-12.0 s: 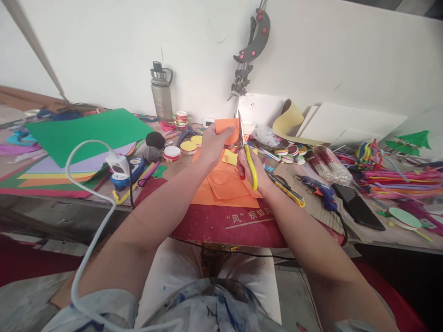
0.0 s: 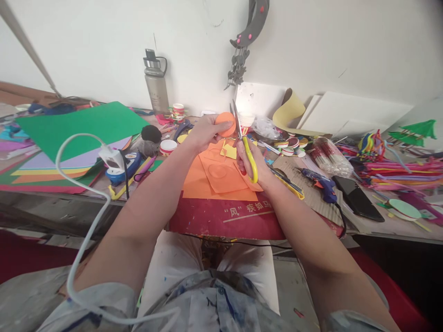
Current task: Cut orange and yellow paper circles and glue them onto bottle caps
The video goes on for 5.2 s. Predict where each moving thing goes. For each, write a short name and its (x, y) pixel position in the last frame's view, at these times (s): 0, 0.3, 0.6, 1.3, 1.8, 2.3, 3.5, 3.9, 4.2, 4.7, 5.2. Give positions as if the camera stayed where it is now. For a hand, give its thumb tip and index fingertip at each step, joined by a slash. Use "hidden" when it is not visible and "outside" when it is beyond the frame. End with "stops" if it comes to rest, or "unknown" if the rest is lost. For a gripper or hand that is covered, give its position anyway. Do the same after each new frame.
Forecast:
yellow-handled scissors: hidden (245, 148) (245, 149) (238, 158) (237, 162) (243, 164) stops
orange paper circle: (225, 125) (223, 124) (224, 130) (218, 167) (217, 168) (232, 140) (245, 131) stops
left hand: (240, 124)/(226, 128) (237, 125)/(224, 128) (233, 135)/(224, 133) (218, 172)/(219, 167) (216, 174)/(216, 165) unknown

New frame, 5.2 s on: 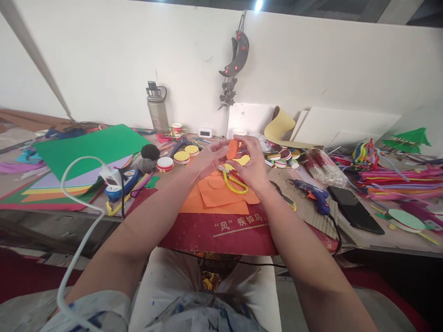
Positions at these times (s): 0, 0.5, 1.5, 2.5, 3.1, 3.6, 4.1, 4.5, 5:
yellow-handled scissors: (232, 179) (232, 179) (219, 172) (232, 179) stops
orange paper circle: (233, 149) (234, 146) (215, 134) (233, 150) (236, 146) stops
left hand: (230, 147)/(236, 145) (240, 158)/(234, 140) (213, 127)/(215, 131) (231, 144)/(236, 146) (235, 141)/(230, 147) (235, 145)/(230, 150) (233, 142)/(226, 147) (237, 144)/(229, 149) (237, 146)/(230, 149)
right hand: (222, 158)/(231, 138) (228, 155)/(232, 137) (219, 186)/(215, 170) (225, 158)/(232, 142) (239, 145)/(236, 158) (237, 144)/(240, 155) (252, 137)/(241, 151) (237, 143)/(242, 157) (239, 147)/(243, 157)

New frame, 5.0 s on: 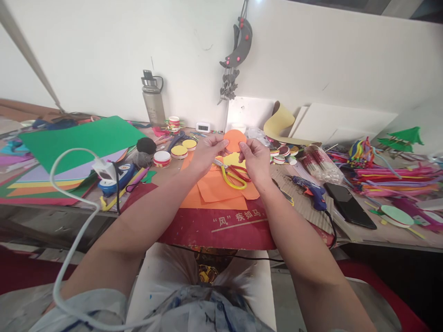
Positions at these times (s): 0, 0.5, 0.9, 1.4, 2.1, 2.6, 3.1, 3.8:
orange paper circle: (235, 140) (234, 142) (242, 140) (236, 148) (231, 151) (231, 150) (232, 149) (226, 148)
orange paper circle: hidden hidden (224, 140) (222, 175) stops
yellow-topped bottle cap: (189, 144) (189, 144) (189, 144) (189, 144) (189, 144) (204, 147) (207, 172) (207, 172)
yellow-topped bottle cap: (179, 151) (179, 151) (179, 151) (179, 151) (179, 151) (179, 151) (179, 151) (210, 146)
left hand: (237, 140)/(229, 144) (233, 141)/(227, 142) (223, 138)/(217, 141) (214, 158)/(209, 160) (188, 160)/(183, 147) (207, 160)/(208, 142) (204, 150)/(202, 149) (200, 142)/(204, 139)
right hand: (239, 142)/(243, 152) (236, 143)/(243, 154) (248, 138)/(248, 148) (237, 143)/(242, 149) (232, 146)/(236, 150) (234, 145)/(238, 150) (233, 144)/(239, 149) (228, 148)/(234, 154)

